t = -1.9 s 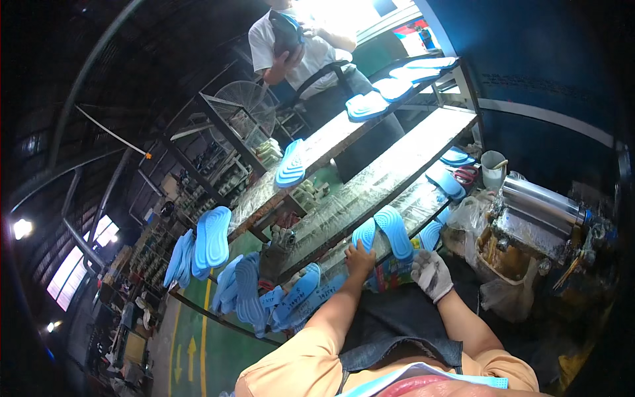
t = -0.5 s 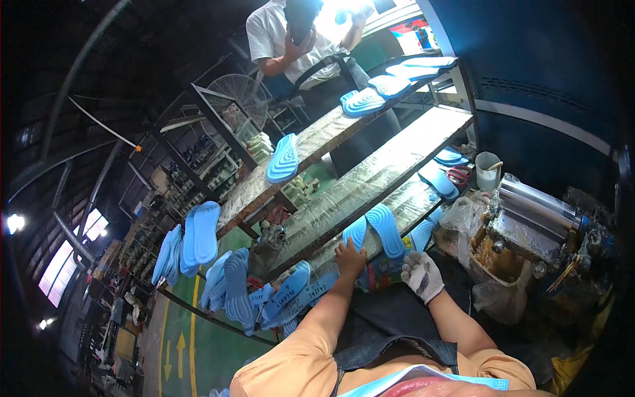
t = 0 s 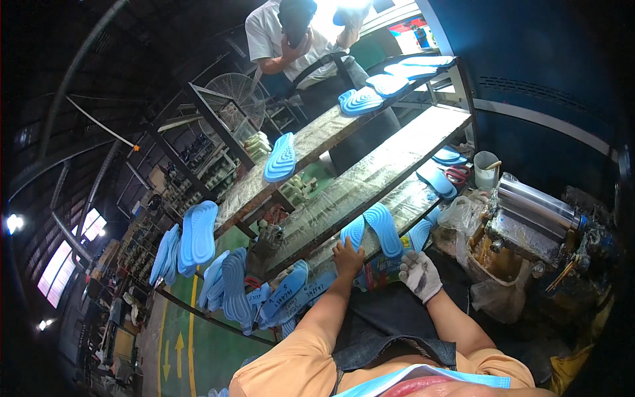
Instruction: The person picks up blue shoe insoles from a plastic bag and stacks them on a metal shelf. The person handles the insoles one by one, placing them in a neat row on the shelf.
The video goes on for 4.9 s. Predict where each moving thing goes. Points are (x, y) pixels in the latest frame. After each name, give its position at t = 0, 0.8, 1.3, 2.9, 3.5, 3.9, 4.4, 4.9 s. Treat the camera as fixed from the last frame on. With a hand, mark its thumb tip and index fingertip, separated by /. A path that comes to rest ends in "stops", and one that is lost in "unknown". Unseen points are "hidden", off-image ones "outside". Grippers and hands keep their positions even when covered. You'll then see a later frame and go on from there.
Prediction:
blue insole: (352, 233) (352, 233) (352, 233) (352, 233) (353, 235) (361, 245) (469, 295) (521, 235)
left hand: (361, 249)/(345, 237) (360, 249)/(345, 237) (361, 249)/(346, 238) (363, 249)/(348, 238) (363, 248)/(349, 239) (357, 236)/(365, 228) (458, 279)/(496, 262) (468, 252)/(478, 252)
right hand: (422, 253)/(412, 254) (420, 253)/(410, 255) (420, 255)/(410, 257) (419, 257)/(408, 260) (406, 259)/(399, 261) (471, 253)/(450, 249) unknown

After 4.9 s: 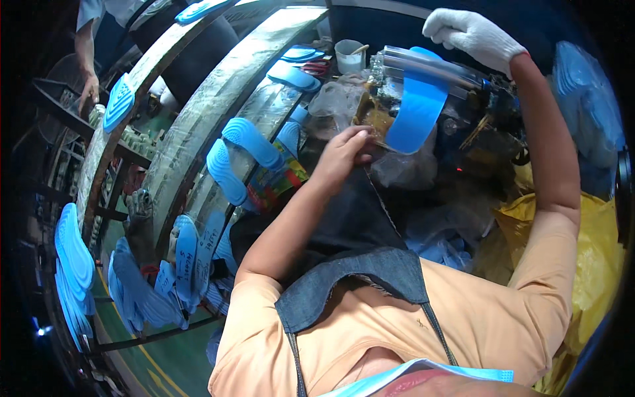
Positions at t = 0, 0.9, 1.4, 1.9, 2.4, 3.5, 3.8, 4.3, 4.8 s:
blue insole: (419, 102) outside (180, 30) (160, 46) (160, 46) (160, 46) (160, 46) (160, 46) hidden
blue insole: (253, 142) (253, 142) (253, 142) (257, 143) (285, 146) (424, 76) outside (117, 91) (128, 89)
left hand: (361, 130)/(371, 129) (283, 140)/(256, 133) (283, 141)/(257, 133) (272, 146)/(257, 136) (268, 163)/(287, 119) (249, 161)/(227, 160) (245, 166)/(227, 163) (239, 168)/(227, 161) (236, 163)/(228, 160)
right hand: (441, 36)/(432, 34) outside (165, 18)/(175, 16) (202, 34)/(174, 14) outside (431, 59)/(430, 57) outside (119, 61)/(131, 54) (135, 38)/(140, 38)

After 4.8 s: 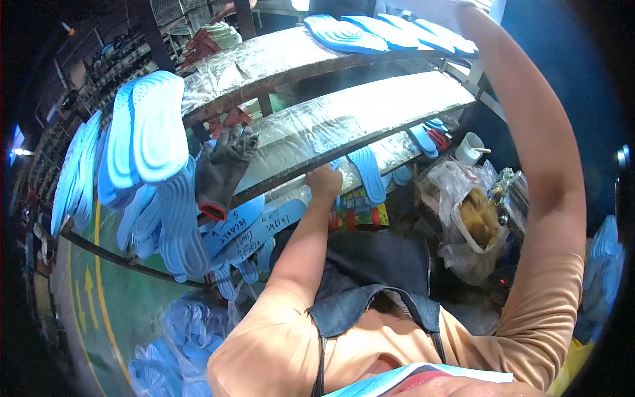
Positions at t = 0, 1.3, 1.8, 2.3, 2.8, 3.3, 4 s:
blue insole: (332, 166) (519, 243) (529, 210) (491, 76) (267, 53) (286, 45) (295, 48)
blue insole: (369, 174) (369, 174) (369, 174) (369, 174) (369, 174) (369, 174) (429, 197)
left hand: (334, 170)/(327, 161) (491, 229)/(496, 233) (390, 187)/(382, 169) (388, 181)/(370, 158) (375, 186)/(367, 163) (375, 182)/(368, 163) (421, 228)/(427, 185)
right hand: (392, 10)/(387, 12) (548, 187)/(544, 178) (536, 195)/(532, 192) (528, 74)/(520, 73) (289, 19)/(310, 17) (302, 10)/(315, 14) (445, 190)/(431, 192)

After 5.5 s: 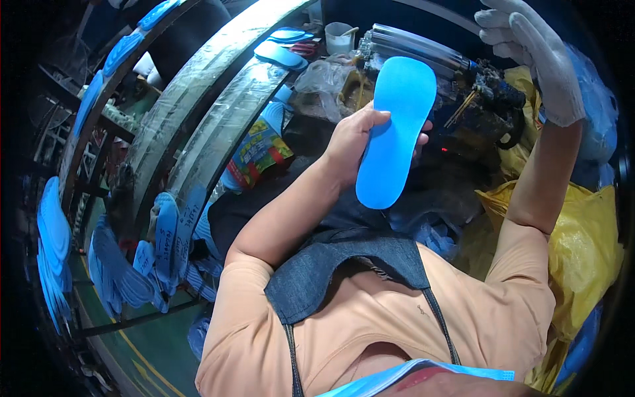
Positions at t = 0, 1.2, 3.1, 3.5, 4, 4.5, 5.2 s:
blue insole: (396, 132) outside hidden hidden hidden hidden hidden
clear plastic bag of insoles: (199, 337) (199, 337) (199, 337) (199, 337) (209, 349) (210, 355) (226, 335)
left hand: (386, 112)/(409, 105) (318, 144)/(325, 145) (217, 201)/(228, 189) (236, 339)/(235, 337) (227, 341)/(229, 338) (199, 314)/(191, 307) (211, 333)/(213, 331)
right hand: (506, 11)/(485, 2) outside (247, 62)/(239, 58) (254, 87)/(248, 82) (242, 103)/(243, 98) (232, 112)/(233, 105) (233, 120)/(236, 112)

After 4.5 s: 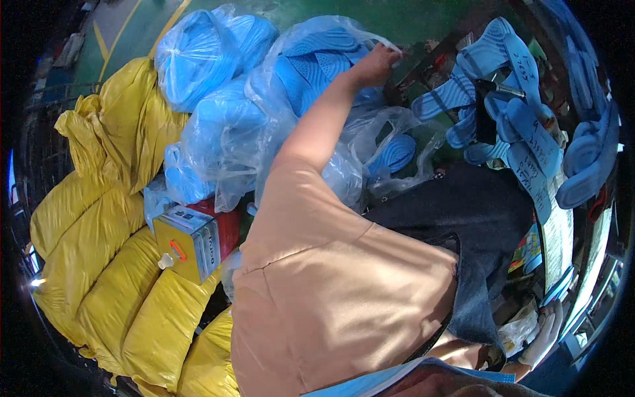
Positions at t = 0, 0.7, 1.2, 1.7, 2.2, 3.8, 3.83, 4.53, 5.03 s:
stack of blue insoles: hidden hidden hidden hidden hidden (517, 215) (517, 217) (527, 228) (529, 231)
left hand: (386, 61)/(399, 53) (324, 40)/(326, 42) (349, 44)/(346, 43) (352, 35)/(356, 37) (357, 40)/(348, 47) (485, 284)/(524, 269) (486, 286)/(524, 272) (544, 277)/(552, 262) (544, 281)/(551, 265)
right hand: (553, 317)/(556, 303) (550, 316)/(553, 304) (551, 313)/(554, 300) (546, 305)/(549, 293) (530, 312)/(536, 300) (495, 339)/(540, 299) (492, 338)/(543, 300) (523, 319)/(538, 293) (509, 330)/(540, 302)

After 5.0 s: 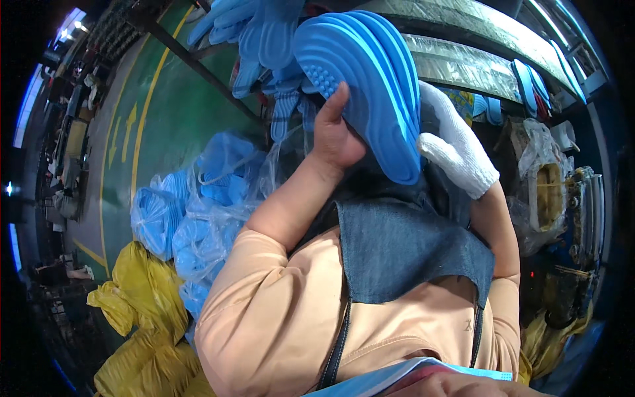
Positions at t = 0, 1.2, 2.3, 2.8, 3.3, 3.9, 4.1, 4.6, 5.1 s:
stack of blue insoles: (367, 91) (429, 110) (473, 67) (473, 67) (473, 67) (473, 67) (473, 67) (473, 67) hidden
stack of blue insoles: hidden hidden hidden hidden hidden (184, 170) (196, 153) (409, 81) (464, 114)
left hand: (336, 83)/(370, 69) (416, 77)/(429, 77) (239, 178)/(236, 176) (245, 170)/(247, 171) (228, 161)/(236, 160) (178, 185)/(167, 177) (171, 166)/(163, 148) (332, 62)/(311, 12) (460, 91)/(444, 71)
right hand: (414, 138)/(420, 88) (429, 121)/(459, 80) (515, 75)/(517, 73) (531, 109)/(533, 104) (528, 114)/(529, 111) (478, 98)/(474, 83) (425, 99)/(409, 59) (419, 100)/(410, 63) (491, 112)/(452, 92)

